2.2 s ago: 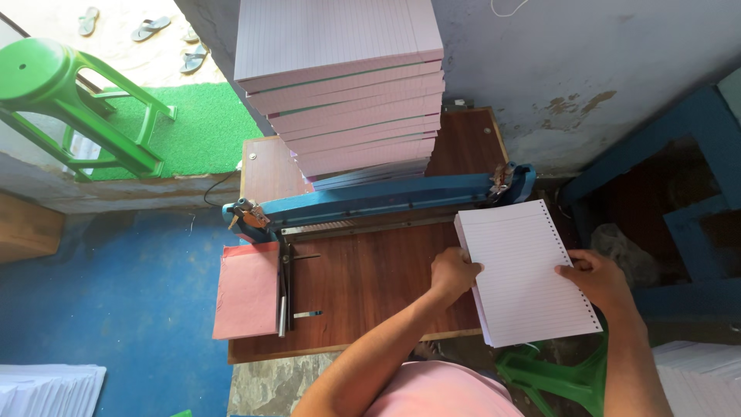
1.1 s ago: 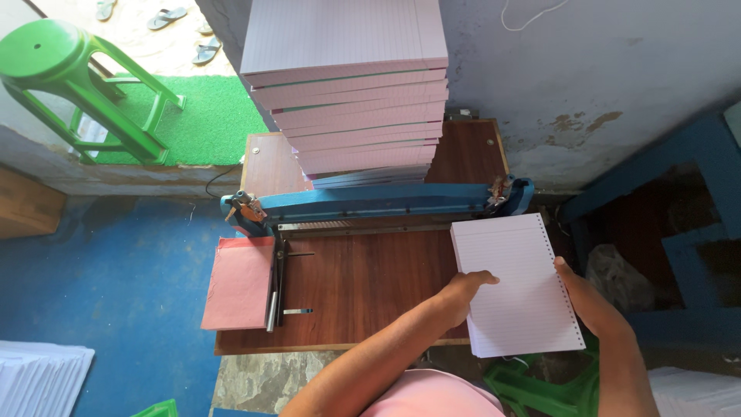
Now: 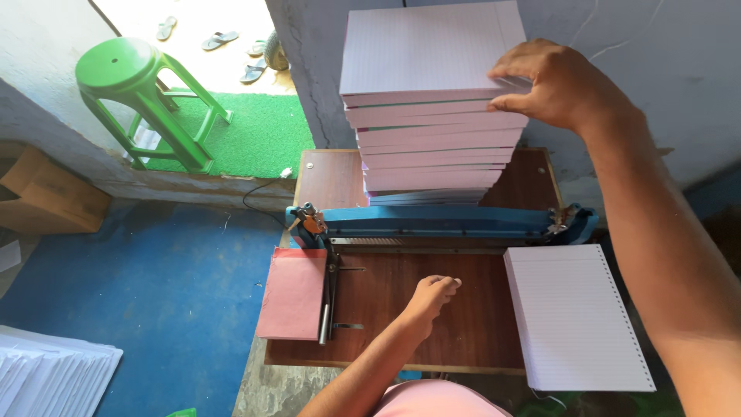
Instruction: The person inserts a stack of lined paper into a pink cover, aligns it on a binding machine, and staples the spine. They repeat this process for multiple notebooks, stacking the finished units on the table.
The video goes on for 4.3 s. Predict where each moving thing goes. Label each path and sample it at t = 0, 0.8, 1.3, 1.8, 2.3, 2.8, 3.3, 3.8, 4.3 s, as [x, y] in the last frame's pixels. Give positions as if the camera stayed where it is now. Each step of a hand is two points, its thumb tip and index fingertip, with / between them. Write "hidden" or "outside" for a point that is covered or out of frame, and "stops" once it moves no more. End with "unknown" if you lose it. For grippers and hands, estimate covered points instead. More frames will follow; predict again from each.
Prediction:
lined sheets with teal back cover: [432, 50] [420, 56] [414, 57] [416, 45] [415, 48] [411, 54] [410, 51] [382, 64] [388, 194]
left hand: [456, 283]/[456, 285] [436, 259]/[439, 261] [326, 116]/[323, 97] [333, 102]/[331, 79] [330, 95]/[336, 76] [328, 61]/[328, 64] [335, 52]/[344, 45] [320, 73]/[318, 57] [293, 186]/[291, 177]
right hand: [492, 108]/[494, 71] [478, 91]/[481, 76] [474, 96]/[476, 83] [479, 84]/[479, 69] [477, 86]/[478, 70] [473, 96]/[474, 77] [444, 100]/[452, 73] [470, 69]/[463, 68] [467, 186]/[457, 166]

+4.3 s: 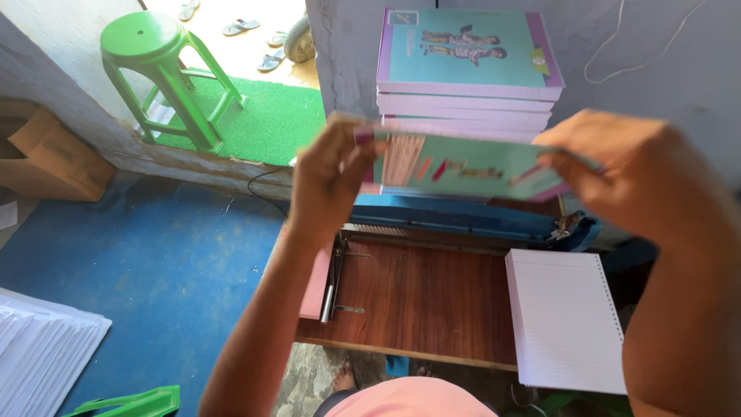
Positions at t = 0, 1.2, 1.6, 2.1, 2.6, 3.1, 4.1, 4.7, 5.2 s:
lined sheets with teal back cover: [469, 163] [436, 265] [435, 256] [438, 246] [429, 234] [418, 209] [417, 135] [499, 145] outside
left hand: [378, 149]/[375, 142] [373, 257]/[378, 246] [372, 246]/[377, 239] [361, 237]/[368, 234] [348, 221]/[354, 220] [318, 203]/[330, 191] [282, 102]/[294, 138] [357, 109]/[369, 143] outside
right hand: [549, 159]/[540, 141] [495, 268]/[493, 244] [498, 261]/[488, 252] [510, 254]/[501, 242] [521, 241]/[519, 234] [535, 218]/[521, 215] [546, 209]/[540, 198] [655, 207]/[627, 199] outside

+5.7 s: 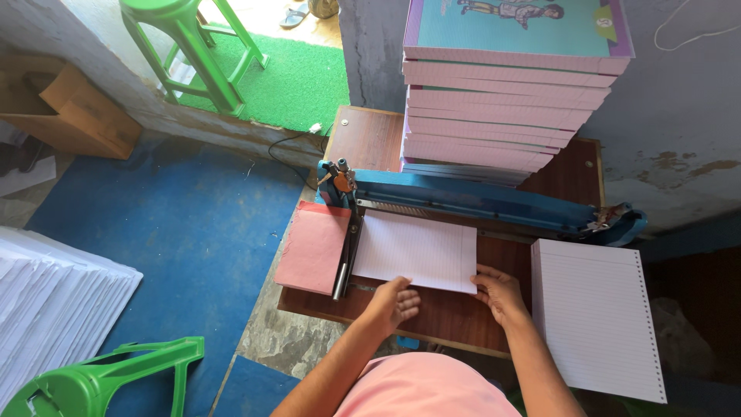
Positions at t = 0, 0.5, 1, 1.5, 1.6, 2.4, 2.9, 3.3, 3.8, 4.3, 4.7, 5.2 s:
lined sheets with teal back cover: [416, 250] [406, 263] [415, 256] [418, 253] [419, 255] [425, 256] [433, 256] [439, 252] [439, 255] [444, 268] [460, 255] [514, 230]
left hand: [407, 279]/[407, 283] [387, 278]/[379, 281] [382, 271]/[380, 275] [383, 275]/[379, 280] [383, 276]/[379, 281] [384, 280]/[384, 285] [392, 280]/[391, 286] [397, 278]/[395, 282] [392, 287]/[398, 286] [431, 317]/[445, 290] [444, 277]/[458, 265] [454, 235]/[464, 229]
right hand: [469, 275]/[469, 265] [452, 291]/[464, 270] [455, 303]/[464, 266] [463, 304]/[471, 271] [465, 306]/[479, 270] [472, 311]/[496, 270] [481, 311]/[502, 269] [483, 307]/[505, 264] [506, 283]/[501, 280] [518, 304]/[517, 301] [565, 282]/[536, 282] [537, 267]/[526, 246]

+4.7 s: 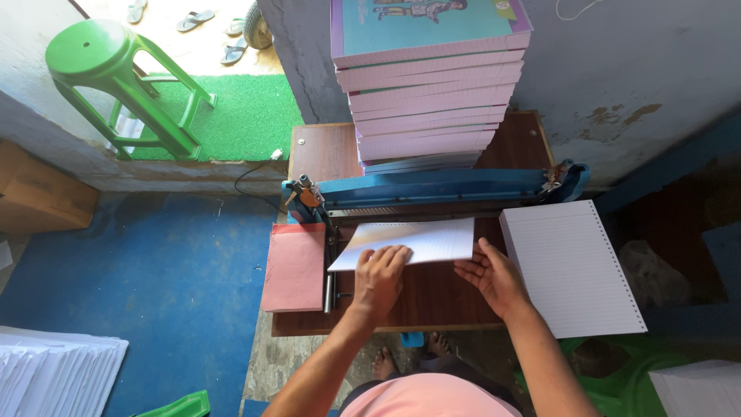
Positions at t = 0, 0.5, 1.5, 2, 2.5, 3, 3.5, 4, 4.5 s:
lined sheets with teal back cover: [405, 241] [430, 215] [570, 268] [574, 267] [577, 266] [576, 268] [575, 267] [574, 243] [574, 243]
left hand: [399, 260]/[406, 249] [393, 227]/[400, 221] [517, 263]/[521, 261] [523, 261]/[519, 256] [527, 261]/[523, 243] [556, 257]/[504, 246] [555, 245]/[539, 244] [479, 201]/[482, 207] [363, 47]/[328, 25]
right hand: [483, 245]/[467, 250] [460, 238]/[453, 226] [613, 281]/[611, 274] [612, 279]/[619, 270] [616, 279]/[622, 270] [618, 247]/[612, 258] [601, 251]/[593, 273] [604, 160]/[613, 149] [519, 30]/outside

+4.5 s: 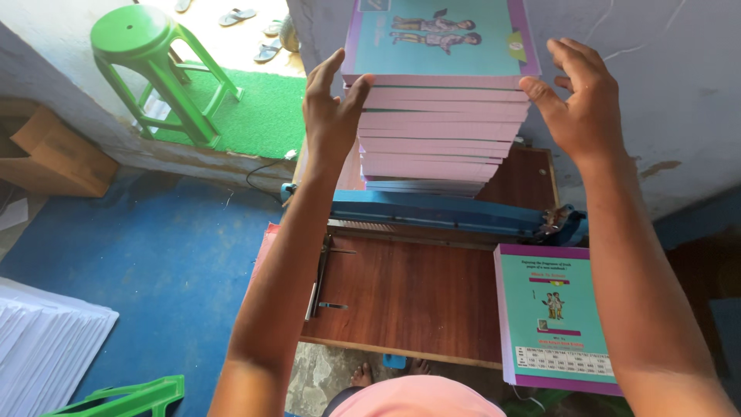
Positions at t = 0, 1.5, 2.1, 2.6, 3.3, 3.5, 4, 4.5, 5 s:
lined sheets with teal front cover: [441, 32] [441, 30] [439, 26] [438, 19] [439, 20] [444, 33] [451, 59] [440, 138] [411, 252]
left hand: [370, 78]/[339, 52] [380, 65]/[366, 49] [380, 63]/[365, 48] [400, 63]/[379, 41] [422, 49]/[435, 35] [421, 60]/[433, 47] [361, 73]/[363, 64] [342, 111]/[341, 104] [355, 245]/[356, 239]
right hand: [525, 84]/[551, 46] [487, 67]/[487, 59] [490, 66]/[490, 56] [493, 45]/[495, 50] [506, 62]/[509, 38] [537, 63]/[537, 42] [558, 88]/[544, 75] [563, 131]/[572, 118] [475, 255]/[473, 244]

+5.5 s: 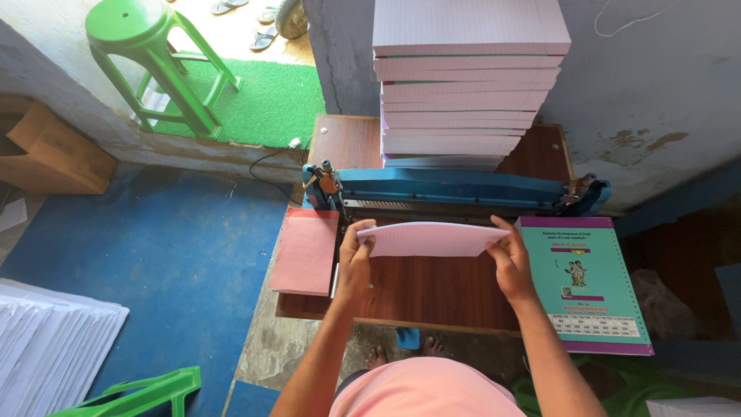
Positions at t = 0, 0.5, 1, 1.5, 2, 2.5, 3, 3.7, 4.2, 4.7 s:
lined sheets with teal front cover: [432, 239] [433, 241] [434, 240] [434, 241] [434, 234] [431, 230] [423, 257] [413, 242] [402, 242] [403, 236]
left hand: [371, 236]/[373, 224] [372, 233]/[377, 231] [372, 234]/[375, 229] [370, 237]/[376, 230] [367, 233]/[376, 228] [356, 237]/[373, 239] [377, 259]/[375, 263] [382, 246]/[371, 238] [396, 272]/[397, 276] [391, 253]/[386, 260]
right hand: [490, 243]/[489, 222] [494, 235]/[488, 231] [506, 240]/[502, 232] [507, 239]/[500, 233] [506, 235]/[500, 229] [508, 246]/[504, 243] [485, 281]/[484, 279] [470, 264]/[467, 260] [461, 264]/[459, 259] [455, 258]/[457, 247]

